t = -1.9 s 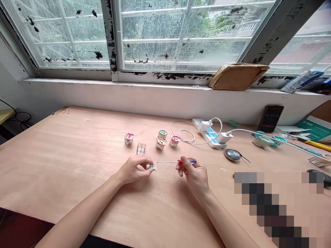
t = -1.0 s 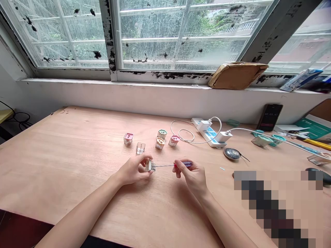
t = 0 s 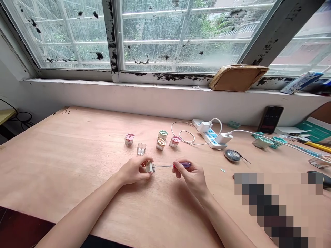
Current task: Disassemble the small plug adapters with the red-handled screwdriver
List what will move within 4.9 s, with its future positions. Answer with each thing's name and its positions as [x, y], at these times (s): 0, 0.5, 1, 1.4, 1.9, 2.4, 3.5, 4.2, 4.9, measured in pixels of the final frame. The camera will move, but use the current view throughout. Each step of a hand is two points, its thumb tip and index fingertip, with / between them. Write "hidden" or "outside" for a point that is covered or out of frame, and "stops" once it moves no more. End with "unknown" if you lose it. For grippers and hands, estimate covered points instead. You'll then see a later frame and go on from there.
right hand: [174, 161]/[174, 166] [170, 165]/[173, 166] [171, 165]/[172, 168] [170, 167]/[173, 170] [170, 167]/[175, 172] [171, 168]/[173, 171] [172, 170]/[173, 173] stops

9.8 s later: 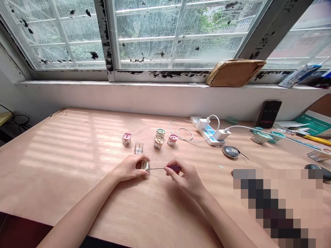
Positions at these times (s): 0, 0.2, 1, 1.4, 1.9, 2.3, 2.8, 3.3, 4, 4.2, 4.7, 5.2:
red-handled screwdriver: [169, 168] [169, 168] [169, 167] [172, 165] [187, 156] [187, 157] [185, 156] [193, 155] [195, 155] [189, 156] [194, 159] [166, 172]
pale green adapter insert: [145, 165] [146, 165] [145, 165] [145, 166] [139, 146] [139, 146] [139, 141] [139, 139] [139, 136] stops
clear adapter casing: [139, 148] [139, 148] [139, 148] [139, 148] [139, 148] [139, 150] [138, 145] [138, 140] stops
teal adapter insert: [160, 132] [160, 132] [160, 132] [160, 132] [160, 132] [160, 132] [160, 132] [160, 132] [160, 121] [150, 136] [147, 161] [155, 168]
clear adapter casing: [160, 136] [160, 136] [160, 136] [160, 136] [160, 136] [160, 136] [160, 136] [160, 136] [159, 124] [149, 140] [142, 162] [149, 168]
left hand: [146, 172]/[149, 163] [146, 172]/[149, 163] [146, 172]/[149, 163] [147, 172]/[150, 163] [140, 148]/[143, 142] [143, 149]/[146, 145] [142, 145]/[144, 141] [149, 134]/[148, 128] [161, 125]/[164, 121] [151, 139]/[157, 131] [145, 165]/[149, 157] [152, 174]/[155, 166]
right hand: [165, 167]/[168, 171] [164, 167]/[169, 170] [165, 164]/[170, 169] [169, 161]/[173, 168] [186, 150]/[186, 157] [186, 150]/[185, 157] [185, 151]/[184, 157] [194, 149]/[193, 155] [195, 148]/[194, 154] [190, 150]/[190, 154] [184, 152]/[185, 159] [158, 174]/[155, 164]

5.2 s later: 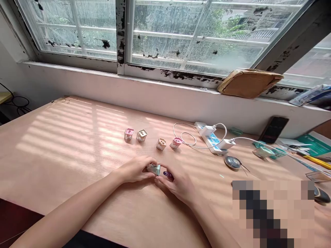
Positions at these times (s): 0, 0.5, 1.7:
red-handled screwdriver: [168, 175] [171, 173] [173, 170]
teal adapter insert: [157, 169] [161, 167] [165, 165]
clear adapter casing: [151, 168] [147, 163] [146, 155]
left hand: [153, 175]/[157, 167] [147, 166]/[151, 161] [145, 159]/[143, 154]
right hand: [159, 175]/[157, 165] [163, 172]/[162, 165] [166, 170]/[166, 163]

